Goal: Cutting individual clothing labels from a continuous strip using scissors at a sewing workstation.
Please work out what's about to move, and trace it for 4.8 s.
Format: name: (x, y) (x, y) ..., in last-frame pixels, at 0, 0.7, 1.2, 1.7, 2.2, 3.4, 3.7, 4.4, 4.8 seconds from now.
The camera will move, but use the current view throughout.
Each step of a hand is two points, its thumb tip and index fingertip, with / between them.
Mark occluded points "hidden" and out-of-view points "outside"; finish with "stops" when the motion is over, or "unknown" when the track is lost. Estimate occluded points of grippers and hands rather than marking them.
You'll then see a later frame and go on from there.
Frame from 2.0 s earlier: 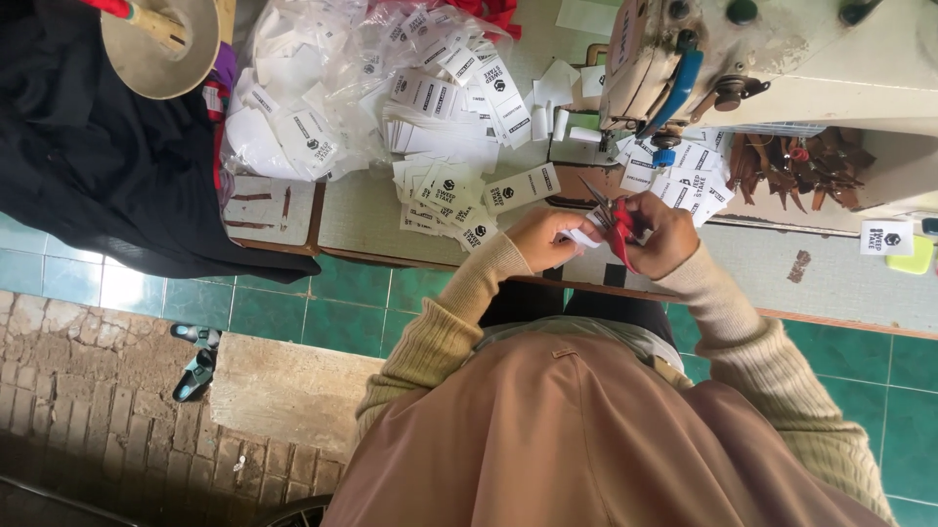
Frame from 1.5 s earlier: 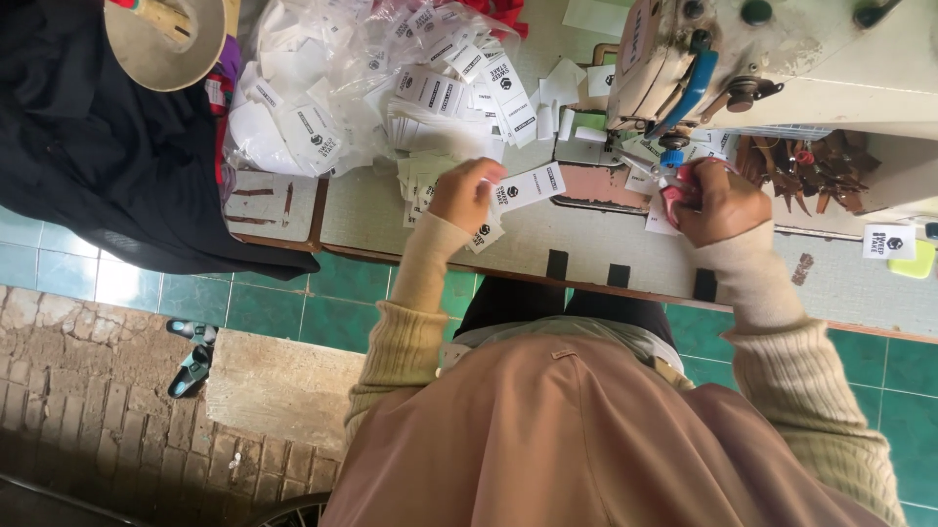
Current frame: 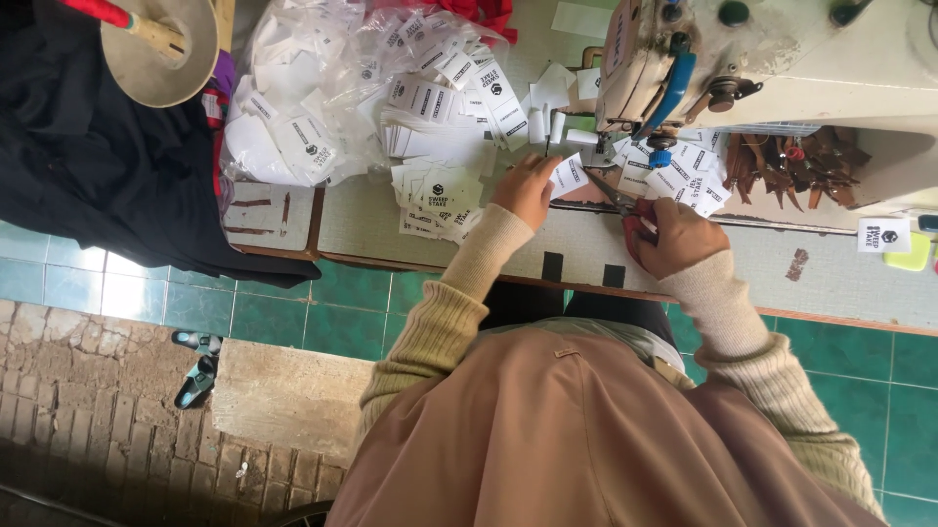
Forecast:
red-handled scissors: (630, 209) (625, 216) (647, 247) (653, 245) (650, 245) (634, 241) stops
white printed clothing label: (560, 180) (558, 180) (560, 191) (557, 190) (560, 194) (567, 201) (568, 201) (571, 205) (570, 209)
left hand: (547, 184)/(558, 161) (542, 181)/(548, 165) (559, 201)/(565, 186) (554, 195)/(561, 186) (560, 210)/(568, 189) (564, 218)/(576, 194) (564, 219)/(577, 194) (565, 220)/(578, 198) (567, 225)/(579, 202)
right hand: (634, 221)/(658, 224) (636, 242)/(658, 229) (633, 268)/(647, 247) (649, 272)/(658, 253) (640, 267)/(650, 251) (630, 266)/(634, 243) (629, 265)/(633, 245) stops

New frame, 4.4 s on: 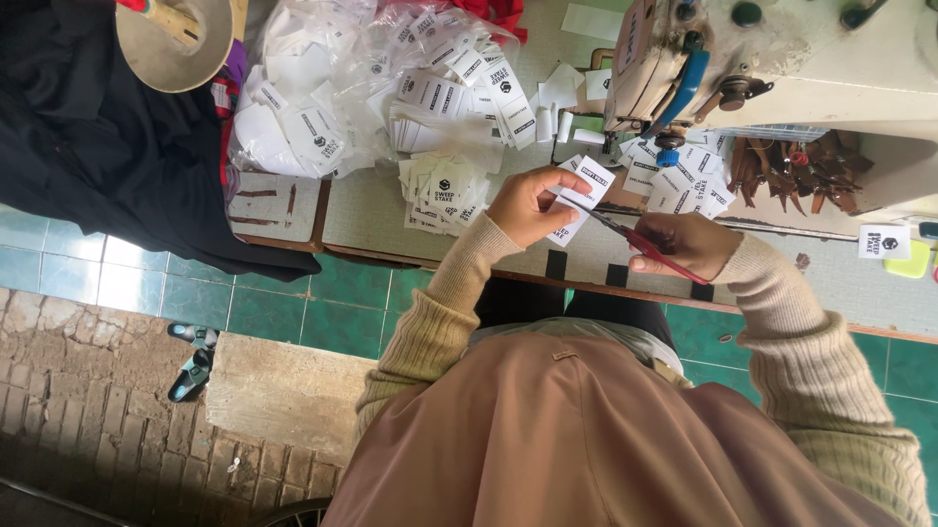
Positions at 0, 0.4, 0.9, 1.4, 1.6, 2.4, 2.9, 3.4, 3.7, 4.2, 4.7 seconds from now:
red-handled scissors: (638, 242) (634, 242) (664, 231) (680, 239) (676, 242) (657, 231) (623, 231) stops
white printed clothing label: (579, 201) (578, 205) (573, 197) (614, 204) (593, 217) (451, 165) (444, 188) stops
white printed clothing label: (569, 165) (569, 165) (569, 165) (569, 165) (569, 165) (569, 165) (571, 172) (578, 172) (578, 170) (587, 171) (587, 171)
left hand: (574, 216)/(587, 194) (575, 221)/(588, 198) (566, 215)/(588, 191) (606, 220)/(632, 198) (591, 215)/(614, 192) (490, 161)/(491, 150) (557, 189)/(548, 166) (556, 192)/(556, 176) (553, 189)/(557, 166) (553, 193)/(597, 142) (551, 191)/(585, 163)
right hand: (630, 264)/(636, 246) (628, 263)/(635, 248) (655, 247)/(673, 242) (675, 255)/(689, 254) (670, 259)/(693, 256) (640, 245)/(683, 250) (623, 250)/(645, 240) stops

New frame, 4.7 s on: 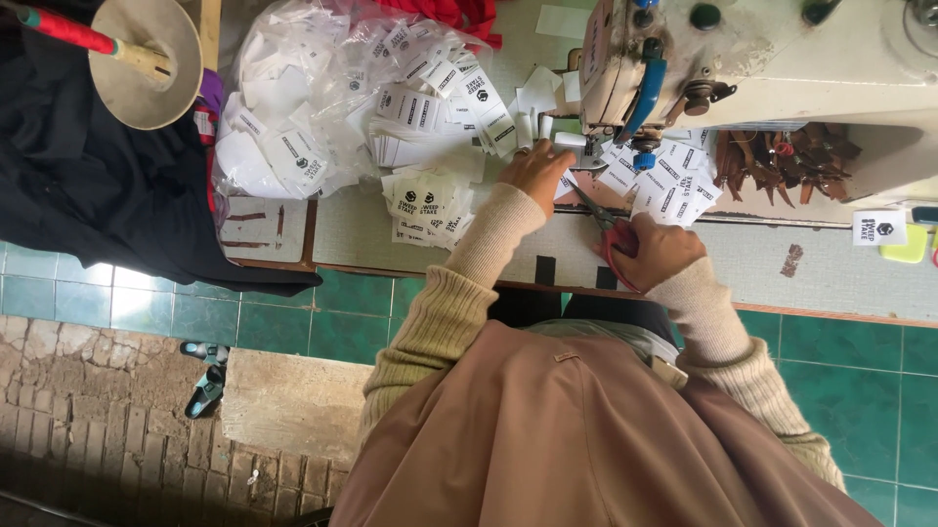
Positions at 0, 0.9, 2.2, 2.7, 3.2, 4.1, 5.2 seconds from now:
red-handled scissors: (610, 227) (612, 229) (601, 229) (600, 229) (599, 230) (632, 246) (632, 242)
white printed clothing label: (563, 183) (551, 185) (550, 181) (557, 181) (551, 184) (538, 195) (548, 206)
left hand: (536, 198)/(568, 167) (539, 186)/(546, 178) (532, 195)/(552, 165) (533, 199)/(550, 165) (536, 194)/(542, 185) (544, 199)/(551, 170) (547, 212)/(565, 178)

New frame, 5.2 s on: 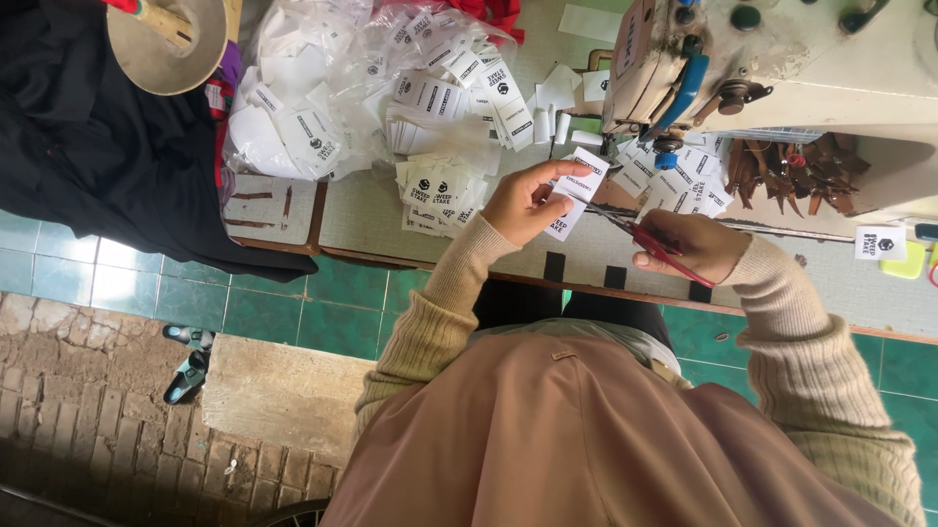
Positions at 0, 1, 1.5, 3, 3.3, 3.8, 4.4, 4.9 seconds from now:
red-handled scissors: (645, 240) (643, 240) (642, 240) (634, 241) (636, 242) (666, 229) (684, 218) (670, 217)
white printed clothing label: (575, 193) (574, 195) (575, 195) (582, 203) (568, 198) (584, 203) (424, 163) (432, 181)
left hand: (567, 204)/(587, 170) (574, 216)/(587, 181) (574, 215)/(589, 180) (581, 222)/(598, 186) (565, 213)/(581, 183) (571, 221)/(593, 198) (430, 167)/(437, 148) (541, 200)/(554, 171)
right hand: (634, 256)/(640, 242) (633, 259)/(637, 244) (635, 263)/(637, 243) (624, 261)/(633, 249) (628, 259)/(641, 250) (652, 244)/(692, 248) (666, 228)/(707, 232) (653, 229)/(698, 232)

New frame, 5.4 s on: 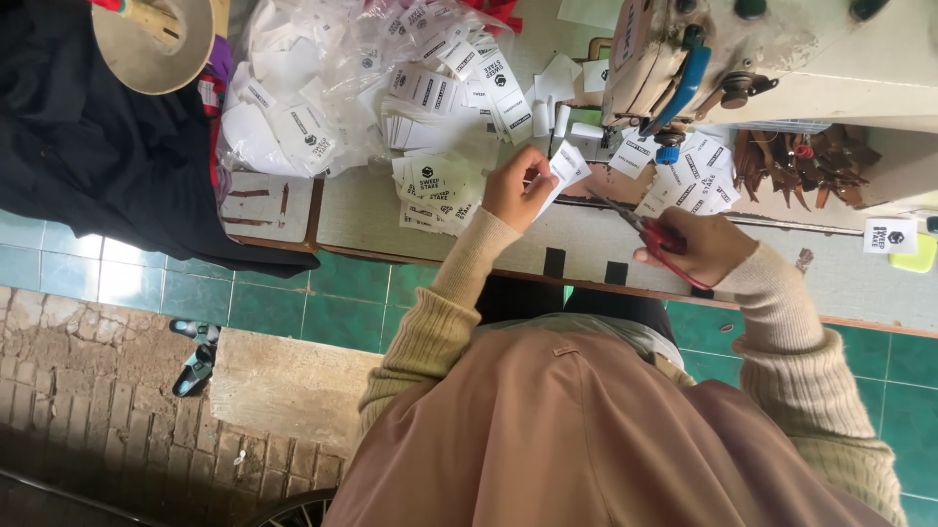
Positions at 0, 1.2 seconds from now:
white printed clothing label: (560, 174) (565, 200)
left hand: (551, 178)/(544, 175) (571, 206)/(581, 184)

